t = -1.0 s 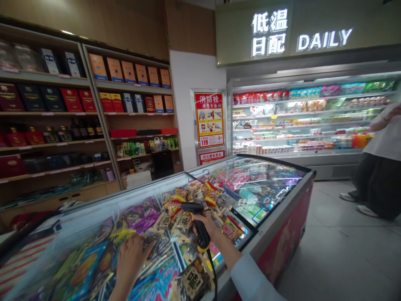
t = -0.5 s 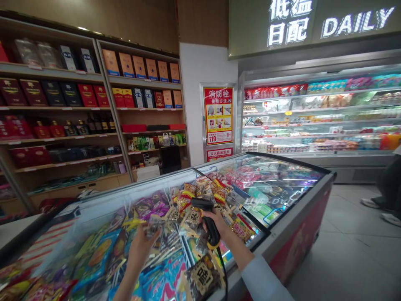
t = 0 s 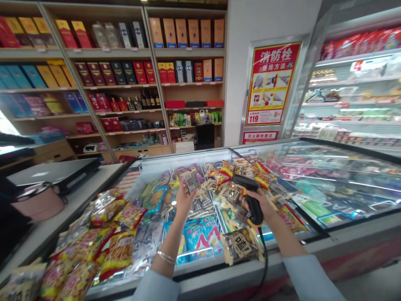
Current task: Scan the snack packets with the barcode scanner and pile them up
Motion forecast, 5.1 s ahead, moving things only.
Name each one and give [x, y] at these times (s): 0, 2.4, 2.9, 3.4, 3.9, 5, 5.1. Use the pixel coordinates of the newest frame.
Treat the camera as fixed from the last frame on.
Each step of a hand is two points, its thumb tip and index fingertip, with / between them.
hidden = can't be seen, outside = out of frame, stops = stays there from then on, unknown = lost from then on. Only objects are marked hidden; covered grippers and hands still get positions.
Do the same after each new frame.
black barcode scanner: [250, 193] [182, 197] [159, 215] [160, 217] [162, 211] [264, 192] [269, 191]
small clear snack packet: [190, 181] hidden [88, 214] [91, 214] [93, 210] [106, 200] [106, 200]
right hand: [246, 190]/[243, 191] [177, 197]/[177, 199] [153, 213]/[154, 218] [156, 213]/[154, 218] [159, 207]/[158, 212] [261, 188]/[258, 189] [266, 187]/[262, 188]

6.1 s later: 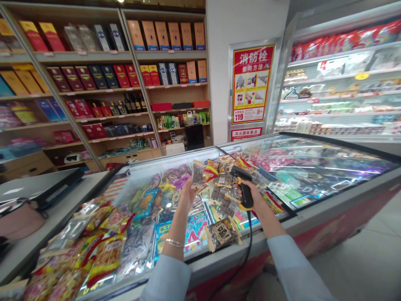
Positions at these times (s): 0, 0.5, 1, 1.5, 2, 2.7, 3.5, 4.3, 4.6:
black barcode scanner: [244, 184] [228, 187] [223, 190] [228, 188] [184, 195] [144, 223] [144, 225] [192, 193] [217, 178]
small clear snack packet: [199, 174] [180, 171] [167, 172] [166, 172] [84, 204] [69, 236] [66, 234] [79, 221] [79, 221]
left hand: [191, 177]/[199, 174] [173, 178]/[179, 171] [160, 179]/[166, 170] [157, 182]/[163, 172] [83, 218]/[68, 205] [64, 249]/[52, 241] [71, 241]/[56, 229] [133, 199]/[129, 188] [177, 185]/[176, 176]
right hand: [240, 181]/[238, 183] [222, 186]/[222, 190] [216, 191]/[218, 199] [221, 189]/[221, 194] [177, 196]/[179, 197] [138, 222]/[140, 225] [139, 225]/[141, 230] [187, 191]/[188, 193] [213, 177]/[214, 179]

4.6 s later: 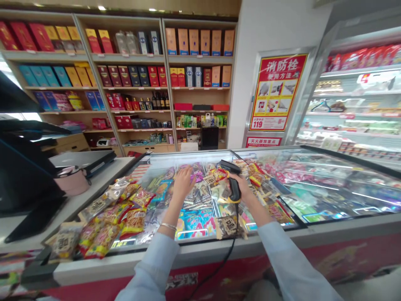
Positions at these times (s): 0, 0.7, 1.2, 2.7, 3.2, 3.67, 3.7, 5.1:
black barcode scanner: [232, 176] [245, 178] [246, 179] [213, 179] [215, 180] stops
small clear snack packet: hidden [208, 184] [203, 180] [164, 167] [166, 167] [164, 167] [164, 167] [171, 165]
left hand: [194, 176]/[194, 168] [208, 196]/[212, 193] [201, 182]/[204, 177] [168, 168]/[159, 158] [169, 168]/[161, 158] [167, 169]/[156, 159] [167, 169]/[157, 159] [174, 168]/[164, 158]
right hand: [229, 174]/[229, 177] [241, 176]/[240, 179] [242, 177]/[240, 178] [209, 182]/[211, 184] [210, 183]/[212, 186] [213, 183]/[214, 188] stops

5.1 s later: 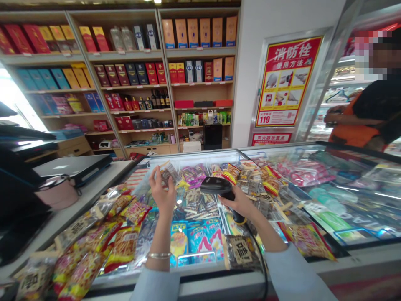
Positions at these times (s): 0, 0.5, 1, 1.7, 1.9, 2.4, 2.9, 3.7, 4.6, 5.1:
black barcode scanner: [223, 192] [222, 194] [224, 193] [206, 192] [178, 196] [150, 210] [155, 210] stops
small clear snack packet: [167, 174] [167, 174] [168, 175] [127, 176] [94, 190] [99, 209] [113, 200] stops
left hand: [171, 177]/[158, 165] [170, 176]/[157, 165] [171, 176]/[158, 165] [118, 184]/[100, 170] [80, 197]/[60, 185] [78, 221]/[75, 212] [98, 211]/[100, 201] [95, 209]/[94, 201] [94, 212]/[90, 207] [93, 211]/[80, 214]
right hand: [218, 199]/[223, 203] [219, 202]/[221, 203] [218, 200]/[224, 202] [196, 201]/[202, 201] [167, 204]/[173, 202] [140, 213]/[145, 213] [147, 212]/[149, 212] stops

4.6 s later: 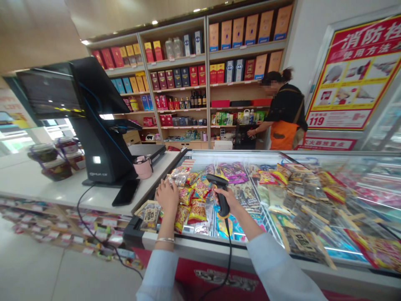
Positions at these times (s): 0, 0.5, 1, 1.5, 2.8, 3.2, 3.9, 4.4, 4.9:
black barcode scanner: [219, 190] [219, 189] [220, 189] [234, 187] [348, 202] [347, 203] [315, 189] [265, 187] [264, 187]
small clear snack packet: hidden hidden hidden hidden [286, 199] [286, 200] [235, 176] [214, 169] [213, 166]
left hand: [173, 183]/[168, 179] [170, 183]/[161, 183] [169, 183]/[162, 185] [175, 176]/[168, 175] [289, 205]/[281, 195] [289, 206]/[282, 202] [241, 178]/[234, 177] [217, 171]/[211, 169] [218, 170]/[209, 164]
right hand: [214, 189]/[215, 191] [214, 189]/[215, 192] [215, 189]/[215, 192] [229, 186]/[228, 188] [339, 198]/[337, 200] [336, 198]/[335, 201] [307, 187]/[307, 189] [259, 187]/[261, 189] [259, 191]/[263, 195]

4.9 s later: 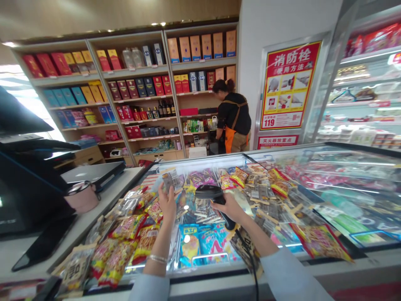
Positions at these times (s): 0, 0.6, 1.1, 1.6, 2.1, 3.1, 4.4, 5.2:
black barcode scanner: [215, 199] [214, 200] [218, 197] [223, 192] [182, 208] [181, 217] [268, 186] [264, 189]
small clear snack packet: [167, 183] [169, 182] [168, 181] [151, 178] [125, 207] [126, 212] [131, 205] [131, 205]
left hand: [172, 187]/[164, 181] [172, 187]/[165, 181] [172, 187]/[165, 181] [152, 187]/[143, 179] [123, 219]/[118, 209] [124, 220]/[125, 214] [224, 194]/[223, 186] [223, 190]/[225, 189]
right hand: [210, 204]/[214, 208] [209, 205]/[214, 210] [212, 201]/[216, 204] [214, 195]/[217, 197] [175, 210]/[178, 213] [175, 214]/[176, 217] [261, 185]/[263, 188] [256, 187]/[258, 190]

